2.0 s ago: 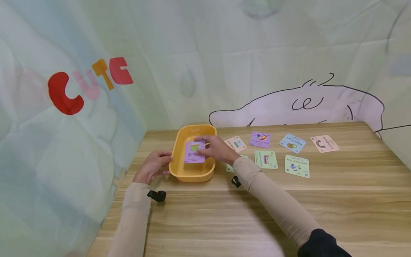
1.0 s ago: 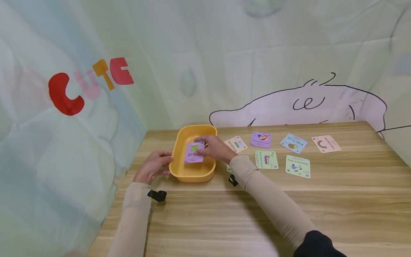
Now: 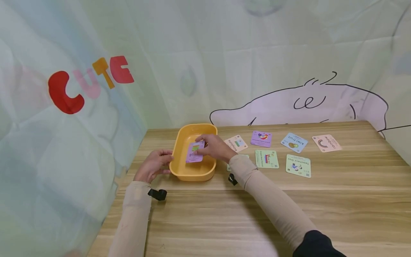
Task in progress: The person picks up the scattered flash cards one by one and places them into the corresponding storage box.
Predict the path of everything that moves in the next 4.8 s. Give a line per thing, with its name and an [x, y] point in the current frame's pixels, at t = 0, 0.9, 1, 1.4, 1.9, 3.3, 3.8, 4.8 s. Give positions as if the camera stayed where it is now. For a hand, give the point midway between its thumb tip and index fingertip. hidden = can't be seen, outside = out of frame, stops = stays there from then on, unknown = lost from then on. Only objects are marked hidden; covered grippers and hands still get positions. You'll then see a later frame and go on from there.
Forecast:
purple garden flash card: [195, 152] [196, 152] [196, 152] [196, 152] [196, 153] [192, 163] stops
right hand: [188, 147] [188, 148] [188, 148] [188, 148] [188, 148] [188, 148] [187, 146] [197, 146]

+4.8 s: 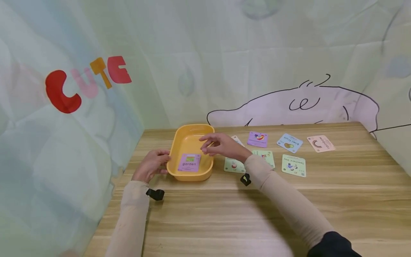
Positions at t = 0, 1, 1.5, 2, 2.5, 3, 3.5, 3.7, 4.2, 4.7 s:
right hand: [194, 146] [220, 146] [234, 145] [250, 143] [266, 139] [280, 136] [294, 131] [300, 131] [311, 132] [311, 138]

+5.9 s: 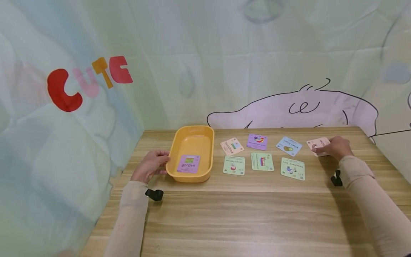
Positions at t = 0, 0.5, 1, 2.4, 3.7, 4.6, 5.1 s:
pink rainbow flash card: [319, 146] [320, 145] [319, 144] [312, 139] [300, 136] [290, 135] [285, 134]
right hand: [312, 147] [314, 143] [314, 141] [304, 135] [293, 131] [284, 129] [279, 129]

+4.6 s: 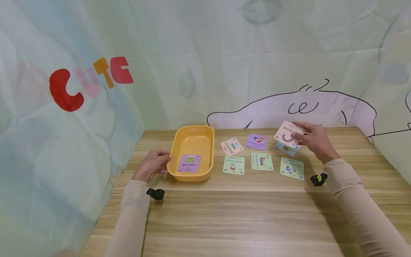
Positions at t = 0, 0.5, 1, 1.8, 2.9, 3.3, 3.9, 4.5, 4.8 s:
pink rainbow flash card: [289, 134] [284, 134] [278, 134] [268, 135] [255, 137] [250, 139] [244, 141] [237, 142] [234, 143]
right hand: [283, 129] [278, 129] [271, 129] [262, 129] [249, 132] [244, 133] [237, 135] [231, 136] [228, 137]

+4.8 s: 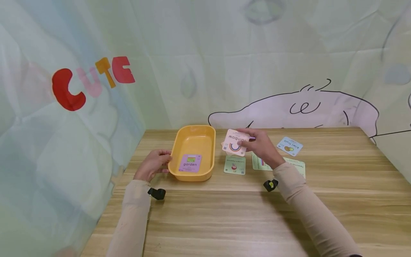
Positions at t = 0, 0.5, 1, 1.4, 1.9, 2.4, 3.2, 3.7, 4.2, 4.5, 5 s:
pink rainbow flash card: [236, 143] [230, 144] [226, 145] [222, 146] [219, 147] [216, 148] [210, 148] [206, 149] [203, 150] stops
right hand: [229, 137] [224, 138] [218, 139] [215, 141] [212, 141] [209, 142] [203, 143] [199, 143] [196, 144] stops

